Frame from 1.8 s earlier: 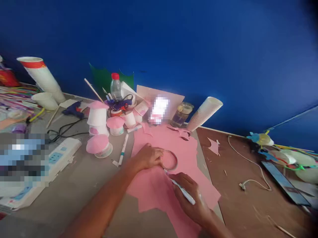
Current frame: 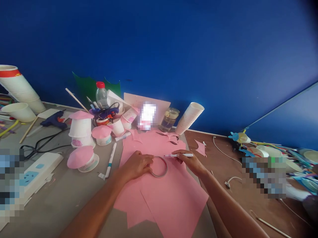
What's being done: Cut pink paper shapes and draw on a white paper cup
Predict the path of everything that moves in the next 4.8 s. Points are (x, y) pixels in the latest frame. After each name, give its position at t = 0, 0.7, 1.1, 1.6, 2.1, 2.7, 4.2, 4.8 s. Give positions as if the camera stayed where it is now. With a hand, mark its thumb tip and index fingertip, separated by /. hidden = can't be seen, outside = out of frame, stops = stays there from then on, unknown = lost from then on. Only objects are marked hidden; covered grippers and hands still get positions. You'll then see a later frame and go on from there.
thin ring template: (158, 167) (146, 157) (135, 150) (133, 147) stops
white marker with pink tip: (181, 155) (181, 150) (179, 153) (176, 154) (168, 166) (166, 168) (169, 155) (169, 155)
pink paper sheet with traced circle: (171, 188) (176, 182) (171, 175) (168, 173) stops
left hand: (153, 168)/(151, 169) (142, 154)/(140, 158) (133, 146)/(132, 149) (147, 162)/(149, 159) (144, 162)/(147, 164) (144, 162)/(146, 166) (143, 157)/(145, 161) (143, 157)/(145, 160)
right hand: (177, 153)/(172, 155) (180, 144)/(173, 142) (177, 148)/(172, 144) (179, 152)/(168, 149) (163, 162)/(160, 168) (159, 165)/(158, 171) (166, 156)/(164, 148) (166, 158)/(164, 148)

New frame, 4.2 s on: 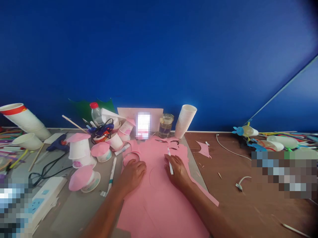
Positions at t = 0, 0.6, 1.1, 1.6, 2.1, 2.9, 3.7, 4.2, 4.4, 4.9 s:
thin ring template: (131, 159) (131, 159) (131, 159) (131, 159) (131, 159) (131, 159) (131, 159) (130, 160) (123, 160) (116, 162)
white marker with pink tip: (170, 163) (169, 162) (172, 172) (162, 191) (160, 187) (159, 186) (161, 178) (167, 172) (167, 171) (164, 165)
white marker cap: hidden hidden (143, 163) (144, 163) (147, 167) (149, 166) (153, 159) (161, 154) (162, 153) (163, 151)
left hand: (144, 168)/(147, 172) (143, 168)/(146, 172) (146, 164)/(149, 160) (144, 159)/(144, 162) (147, 161)/(148, 164) (150, 164)/(153, 164) (144, 165)/(143, 154) (134, 165)/(140, 161) (127, 162)/(133, 159) (134, 163)/(134, 161)
right hand: (168, 164)/(164, 156) (167, 166)/(163, 156) (168, 173)/(163, 165) (157, 197)/(148, 188) (156, 192)/(149, 186) (157, 185)/(151, 185) (160, 180)/(154, 180) (165, 173)/(158, 170) (166, 173)/(158, 169) (163, 170)/(158, 160)

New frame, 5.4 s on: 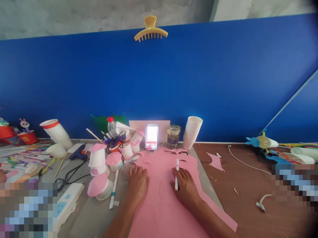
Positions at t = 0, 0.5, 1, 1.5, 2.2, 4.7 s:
white marker with pink tip: (177, 174) (184, 172) (196, 168) (199, 165) (187, 170) (138, 167)
pink paper sheet with traced circle: (165, 193) (173, 181) (172, 175) (173, 169) (160, 163) (161, 181)
left hand: (146, 176)/(147, 175) (148, 176)/(151, 171) (143, 163)/(141, 161) (146, 183)/(154, 203) (154, 176)/(157, 165) (154, 179)/(157, 174)
right hand: (175, 180)/(171, 171) (180, 174)/(179, 166) (187, 166)/(188, 161) (191, 162)/(190, 157) (181, 170)/(181, 164) (183, 156)/(177, 153)

